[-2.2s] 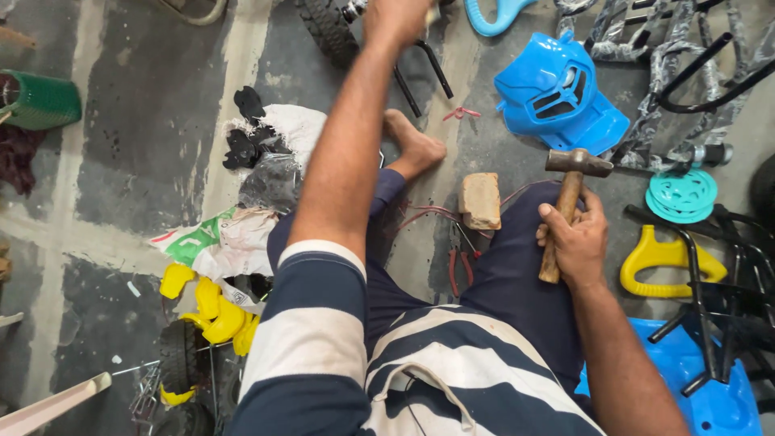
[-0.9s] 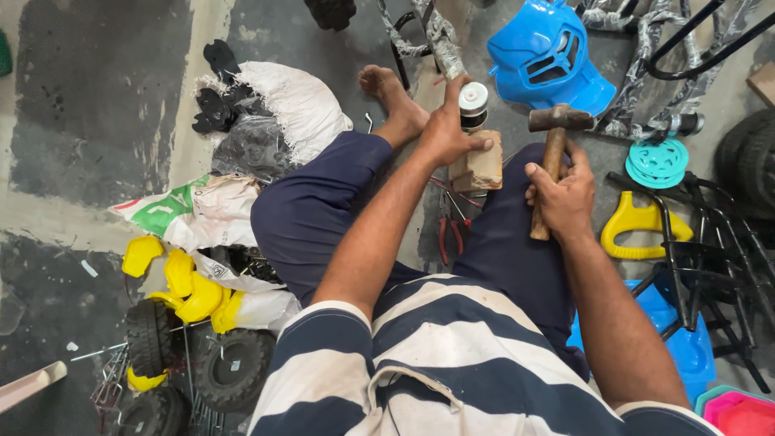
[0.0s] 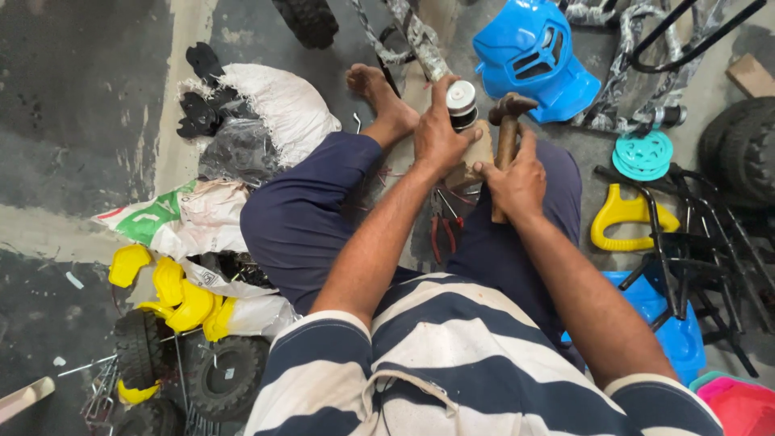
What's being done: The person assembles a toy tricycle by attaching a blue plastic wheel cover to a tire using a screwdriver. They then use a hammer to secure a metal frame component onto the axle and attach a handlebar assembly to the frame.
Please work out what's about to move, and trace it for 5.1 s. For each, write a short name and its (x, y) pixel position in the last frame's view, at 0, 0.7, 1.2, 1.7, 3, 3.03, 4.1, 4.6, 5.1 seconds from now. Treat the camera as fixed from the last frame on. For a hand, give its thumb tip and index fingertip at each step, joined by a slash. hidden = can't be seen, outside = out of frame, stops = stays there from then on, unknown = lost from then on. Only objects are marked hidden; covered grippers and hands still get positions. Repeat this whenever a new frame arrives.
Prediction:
wooden-handled hammer: (506, 140) (505, 138) (461, 57) (444, 75) (460, 73) (456, 73) (466, 59) (548, 97) (570, 208)
wrapped tricycle frame with two wheels: (413, 33) (416, 43) (412, 44) (409, 44) (412, 49) (411, 49) (407, 43) (389, 6) outside
left hand: (482, 131)/(453, 77) (491, 128)/(456, 83) (488, 127)/(454, 86) (487, 126)/(453, 88) (487, 121)/(446, 94) (487, 121)/(446, 94) (486, 119)/(446, 91) (476, 97)/(435, 69) (447, 37)/(405, 10)
right hand: (479, 164)/(523, 124) (488, 158)/(518, 119) (484, 117)/(482, 52) (484, 112)/(466, 57) (486, 120)/(480, 62) (482, 120)/(476, 62) (495, 102)/(495, 45) (546, 139)/(568, 86) (551, 267)/(554, 248)

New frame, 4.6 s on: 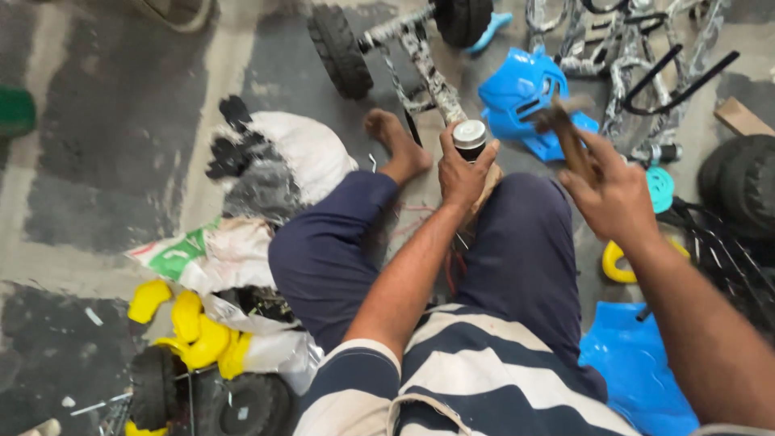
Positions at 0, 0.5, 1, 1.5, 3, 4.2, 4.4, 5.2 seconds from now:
wooden-handled hammer: (569, 143) (591, 244) (604, 306) (604, 306) hidden hidden hidden hidden
wrapped tricycle frame with two wheels: (423, 70) (425, 40) (441, 21) (447, 5) outside outside (340, 13) (381, 98)
wooden block: (488, 188) (488, 188) (488, 188) (494, 85) (535, 172) stops
left hand: (498, 145)/(460, 122) (471, 95)/(434, 73) (461, 80)/(460, 35) (414, 154)/(399, 114) (459, 52)/(463, 40) outside (330, 39)/(321, 49) (407, 165)/(422, 170)
right hand: (565, 181)/(582, 135) (572, 307)/(573, 288) (612, 188)/(631, 180) (478, 158)/(499, 106) (498, 167)/(507, 138) (478, 174)/(484, 148) (478, 174)/(485, 147) (557, 283)/(569, 287)

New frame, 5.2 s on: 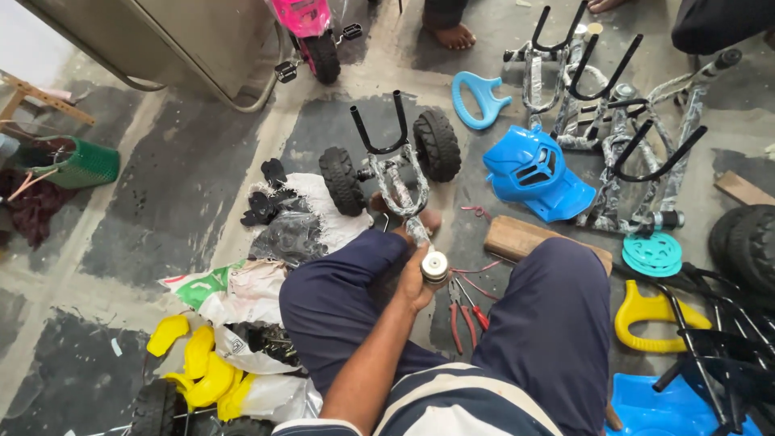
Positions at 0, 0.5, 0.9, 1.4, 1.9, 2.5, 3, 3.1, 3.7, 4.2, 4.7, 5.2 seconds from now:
wooden-handled hammer: hidden hidden hidden (565, 295) (710, 350) (633, 357) (640, 349) (622, 347) (642, 330) (491, 262) (513, 264) (474, 256)
wrapped tricycle frame with two wheels: (400, 188) (394, 193) (405, 223) (413, 220) (412, 218) (416, 212) (410, 208) (412, 201) (411, 209) (415, 226) stops
left hand: (423, 245)/(438, 250) (409, 247)/(440, 262) (414, 266)/(446, 279) (427, 267)/(453, 274) (418, 277)/(448, 291) (406, 280)/(442, 296) (409, 270)/(443, 283) (411, 265)/(445, 278) (431, 266)/(456, 270) (430, 268)/(455, 269) (434, 271)/(458, 270) (437, 275)/(461, 274)
right hand: (587, 374)/(602, 380) (613, 370)/(626, 382) (658, 381)/(670, 400) (547, 334)/(559, 330) (677, 343)/(692, 349) (607, 333)/(618, 331) (607, 321)/(609, 315) (604, 325)/(613, 318) (630, 333)/(660, 308) (504, 303)/(519, 268) (511, 302)/(516, 287) (482, 307)/(472, 289)

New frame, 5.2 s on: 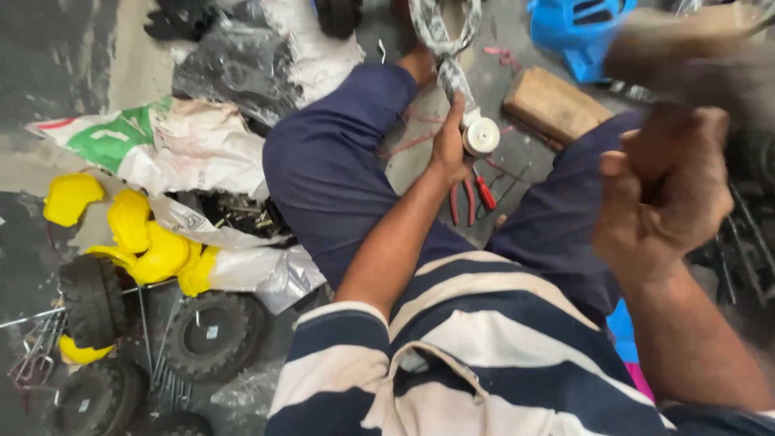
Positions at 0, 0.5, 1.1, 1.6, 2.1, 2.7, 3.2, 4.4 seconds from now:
wooden-handled hammer: (674, 109) (644, 111) (711, 184) (585, 249) (583, 255) (583, 255) (583, 255) hidden
wrapped tricycle frame with two wheels: (444, 27) (449, 24) (538, 28) (598, 62) (634, 68) (560, 50) (579, 45) outside
black handlebar and fork assembly: hidden hidden hidden (723, 263) (723, 263) (709, 257) outside (549, 68)
left hand: (456, 105)/(480, 106) (456, 115)/(477, 116) (454, 127)/(465, 138) (458, 158)/(450, 144) (455, 150)/(446, 137) (444, 156)/(426, 140) (451, 145)/(438, 139) (495, 75)/(482, 43)
right hand: (583, 172)/(593, 151) (598, 174)/(628, 132) (653, 218)/(690, 177) (564, 247)/(580, 240) (654, 250)/(677, 244) (700, 261)/(699, 263) outside (545, 99)/(544, 93)

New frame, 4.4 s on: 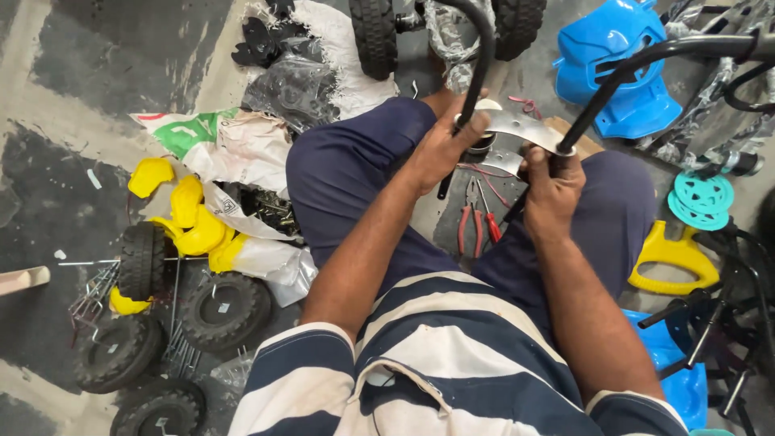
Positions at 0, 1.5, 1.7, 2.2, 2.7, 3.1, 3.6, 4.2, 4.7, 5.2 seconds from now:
wooden-handled hammer: hidden hidden hidden hidden hidden hidden hidden outside (587, 110) (619, 100)
wrapped tricycle frame with two wheels: (458, 36) outside (424, 55) stops
black handlebar and fork assembly: (527, 121) (639, 144) (619, 150) (535, 125) (557, 120) (565, 144) (558, 145) (523, 122) (522, 126) (527, 131)
left hand: (481, 123)/(483, 95) (384, 64)/(380, 54) (380, 60)/(378, 62) (514, 159)/(528, 163) (495, 161)/(506, 153) (496, 149)/(487, 146) (490, 136)/(480, 128) (477, 116)/(462, 111) (497, 115)/(485, 108) (501, 122)/(488, 114)
right hand: (536, 149)/(537, 144) (616, 174)/(597, 189) (584, 182)/(566, 180) (471, 167)/(488, 142) (583, 164)/(602, 150) (661, 304)/(671, 302) (532, 265)/(535, 258) (705, 207)/(762, 166) (580, 138)/(597, 112) (594, 127)/(614, 101)

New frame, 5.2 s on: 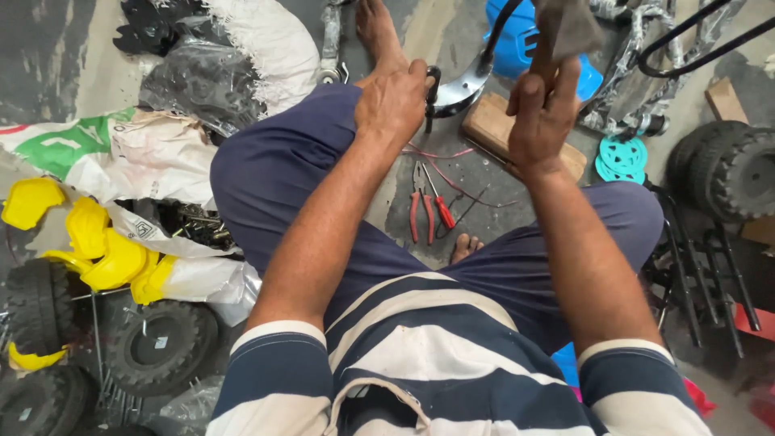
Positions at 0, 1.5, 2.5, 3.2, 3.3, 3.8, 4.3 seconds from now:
wooden-handled hammer: (551, 55) (572, 116) (539, 116) (540, 226) (594, 227) (602, 218) (700, 237)
black handlebar and fork assembly: (460, 91) (455, 68) (432, 103) (440, 122) (420, 126) (414, 122) (431, 129)
left hand: (433, 82)/(418, 72) (356, 150)/(374, 157) (399, 92)/(414, 71) (364, 61)/(406, 107) (350, 54)/(392, 103) (345, 51)/(381, 104) (391, 66)/(417, 110)
right hand: (527, 84)/(544, 55) (538, 108)/(550, 108) (485, 136)/(509, 111) (571, 233)/(536, 237) (596, 235)/(560, 235) (593, 222)/(557, 227) (600, 257)/(559, 262)

